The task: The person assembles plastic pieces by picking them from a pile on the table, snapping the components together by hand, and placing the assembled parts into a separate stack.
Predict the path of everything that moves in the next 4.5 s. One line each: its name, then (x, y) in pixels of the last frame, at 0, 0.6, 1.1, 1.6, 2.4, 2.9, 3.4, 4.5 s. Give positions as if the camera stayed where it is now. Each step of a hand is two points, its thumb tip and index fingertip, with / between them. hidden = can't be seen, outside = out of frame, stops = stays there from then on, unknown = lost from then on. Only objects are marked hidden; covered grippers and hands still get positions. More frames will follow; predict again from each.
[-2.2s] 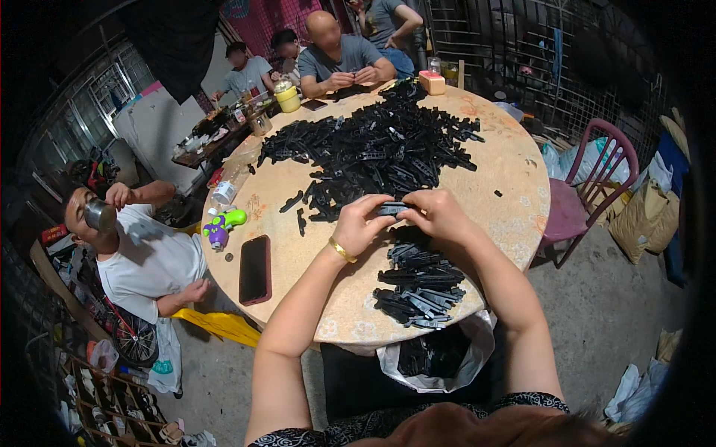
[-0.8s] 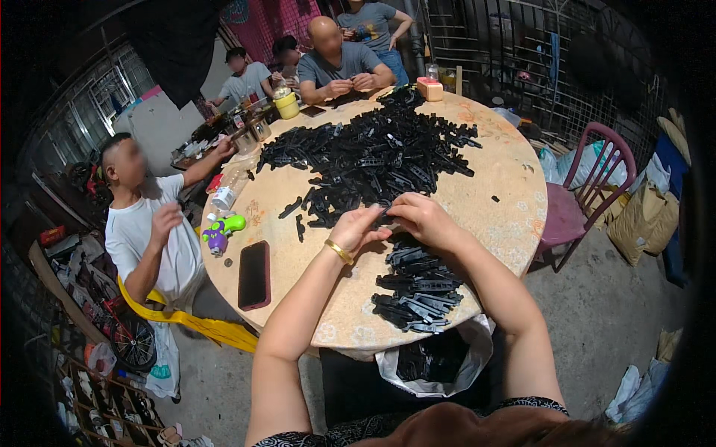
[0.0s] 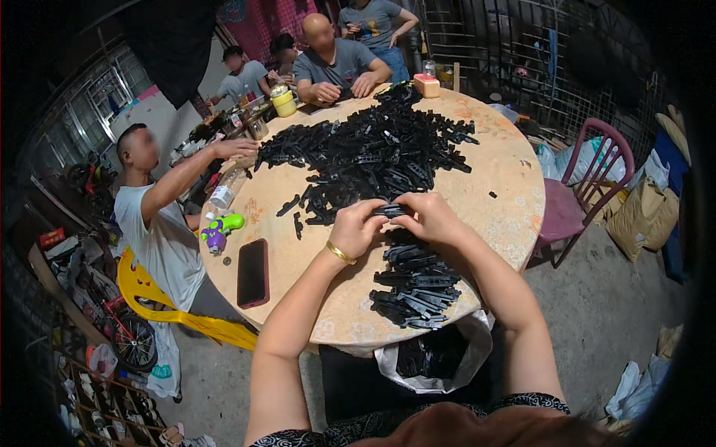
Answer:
black plastic clip piece: (389, 210) (405, 235) (404, 233) hidden hidden hidden hidden hidden
black plastic clip piece: hidden hidden (391, 214) (385, 208) (376, 200) (380, 207) (386, 210) (413, 233)
left hand: (380, 217)/(383, 204) (399, 243)/(402, 229) (385, 223)/(384, 212) (379, 212)/(385, 199) (366, 198)/(375, 201) (384, 212)/(382, 202) (379, 216)/(380, 200) (405, 244)/(409, 237)
right hand: (396, 220)/(398, 206) (440, 165)/(437, 162) (407, 205)/(407, 192) (432, 172)/(434, 167) (405, 187)/(402, 178) (394, 211)/(393, 206) (394, 225)/(392, 200) (440, 188)/(444, 183)

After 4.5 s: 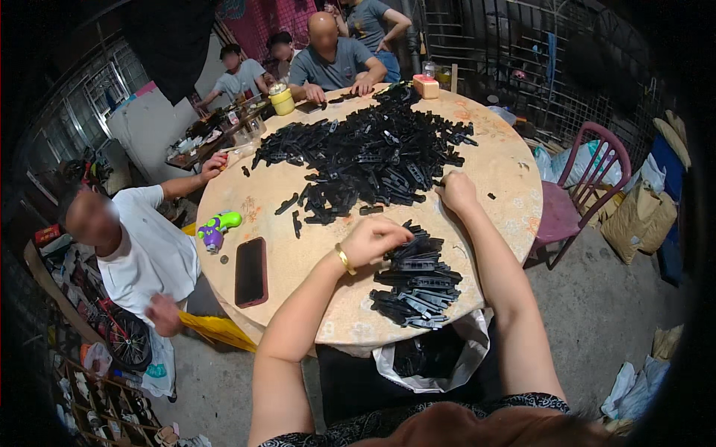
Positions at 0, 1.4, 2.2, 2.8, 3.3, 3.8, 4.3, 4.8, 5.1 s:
black plastic clip piece: hidden (377, 208) (387, 206) (403, 241) (410, 240) hidden hidden hidden hidden
black plastic clip piece: hidden hidden hidden (362, 219) (377, 222) (373, 203) (379, 206) (383, 202) (386, 206)
left hand: (404, 242)/(408, 236) (369, 195)/(378, 197) (381, 214)/(380, 200) (406, 257)/(409, 243) (371, 226)/(372, 217) (370, 204)/(369, 196) (380, 213)/(384, 203) (378, 209)/(379, 192) (380, 215)/(378, 199)
right hand: (437, 188)/(442, 183) (387, 211)/(389, 200) (393, 216)/(392, 200) (433, 173)/(431, 159) (439, 184)/(437, 178) (455, 181)/(456, 176) (390, 205)/(384, 194) (390, 212)/(389, 190) (391, 219)/(391, 200)

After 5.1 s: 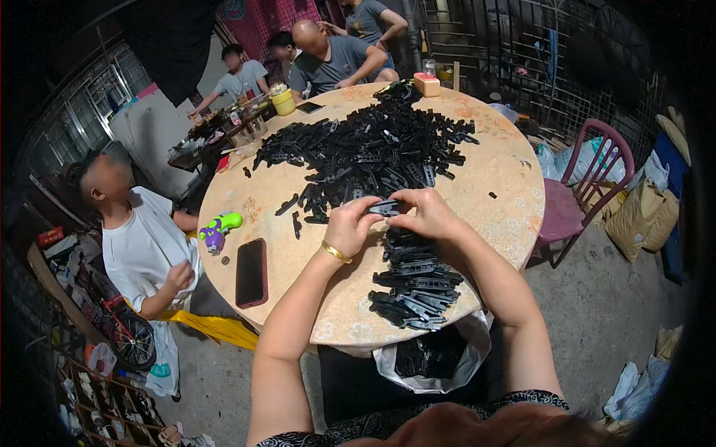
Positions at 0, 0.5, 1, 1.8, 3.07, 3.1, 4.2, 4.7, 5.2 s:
black plastic clip piece: (385, 208) (387, 207) (414, 236) hidden hidden hidden hidden hidden hidden
black plastic clip piece: hidden hidden hidden hidden (390, 204) (391, 202) (385, 204) (408, 231) hidden
left hand: (379, 216)/(378, 200) (382, 214)/(382, 200) (403, 238)/(410, 230) (375, 195)/(379, 193) (380, 202)/(379, 192) (380, 201)/(379, 190) (376, 212)/(377, 198) (391, 220)/(394, 217) (387, 213)/(394, 195)
right hand: (391, 221)/(391, 202) (394, 214)/(394, 199) (441, 175)/(444, 165) (402, 222)/(393, 211) (391, 208)/(391, 193) (390, 206)/(391, 189) (394, 207)/(395, 201) (412, 202)/(415, 191) (390, 208)/(387, 191)

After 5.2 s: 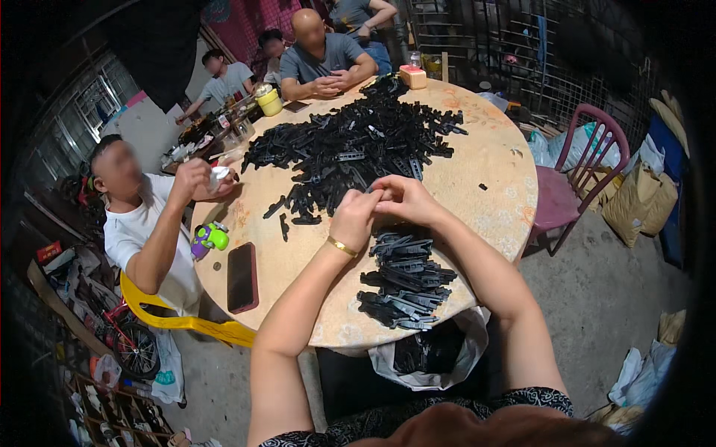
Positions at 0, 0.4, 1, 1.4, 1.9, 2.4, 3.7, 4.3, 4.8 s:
black plastic clip piece: (375, 194) (349, 196) (375, 215) (375, 207) (375, 207) (376, 204) (409, 231) hidden hidden
black plastic clip piece: hidden hidden hidden hidden hidden hidden hidden (370, 192) (381, 214)
left hand: (375, 210)/(381, 191) (359, 196)/(356, 193) (366, 211)/(368, 207) (364, 205)/(366, 201) (369, 207)/(367, 197) (369, 213)/(367, 194) (398, 245)/(408, 231) (374, 202)/(366, 186) (383, 222)/(382, 208)
right hand: (377, 205)/(373, 188) (394, 202)/(393, 188) (396, 200)/(393, 191) (403, 195)/(407, 189) (384, 211)/(384, 199) (383, 218)/(382, 200) (434, 167)/(441, 152) (428, 178)/(420, 159) (424, 168)/(422, 150)

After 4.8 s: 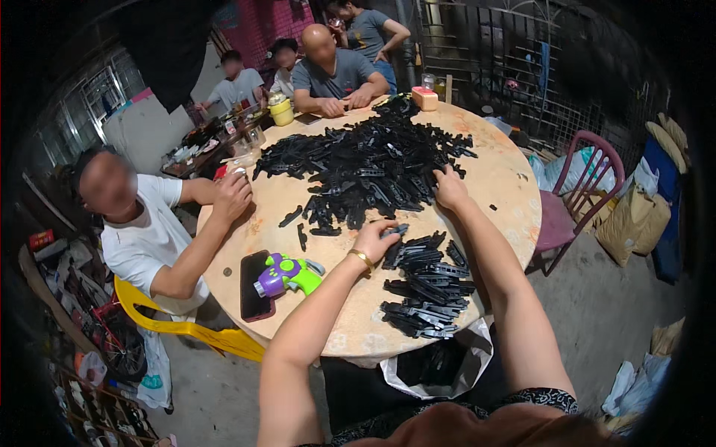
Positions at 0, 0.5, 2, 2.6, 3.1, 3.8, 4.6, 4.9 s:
black plastic clip piece: (395, 230) (383, 220) (404, 227) (427, 253) hidden hidden hidden hidden
black plastic clip piece: hidden hidden hidden hidden hidden (349, 204) (400, 226) (403, 224)
left hand: (397, 238)/(396, 225) (389, 224)/(389, 210) (399, 233)/(401, 217) (424, 266)/(428, 251) (338, 227)/(338, 224) (354, 211)/(347, 197) (395, 232)/(395, 214) (399, 231)/(399, 214)
right hand: (435, 188)/(433, 171) (441, 200)/(446, 198) (409, 235)/(406, 216) (458, 188)/(457, 176) (442, 199)/(441, 190) (417, 215)/(413, 205) (406, 239)/(403, 217) (410, 233)/(408, 213)

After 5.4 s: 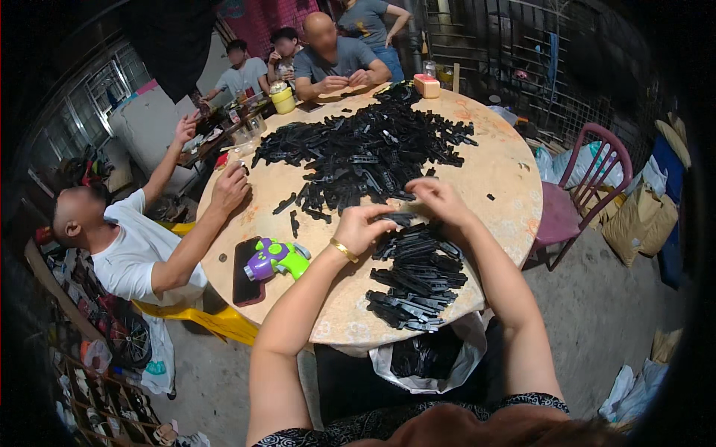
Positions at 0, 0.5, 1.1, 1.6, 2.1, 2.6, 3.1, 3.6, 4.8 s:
black plastic clip piece: hidden hidden (371, 209) (388, 207) (393, 208) (390, 210) hidden hidden hidden
black plastic strip: hidden hidden hidden (432, 179) (432, 179) (432, 179) (432, 179) (435, 188) (384, 192)
left hand: (391, 226)/(392, 213) (323, 206)/(329, 201) (365, 203)/(365, 193) (387, 207)/(381, 201) (386, 215)/(386, 200) (388, 216)/(390, 205) (383, 210)/(389, 208) (345, 211)/(347, 204) (364, 204)/(366, 193)
right hand: (413, 192)/(408, 186) (436, 192)/(436, 188) (403, 206)/(400, 196) (395, 220)/(394, 208) (398, 221)/(399, 200) (399, 217)/(401, 201) (434, 186)/(430, 171) (436, 194)/(442, 188) (395, 195)/(390, 177)

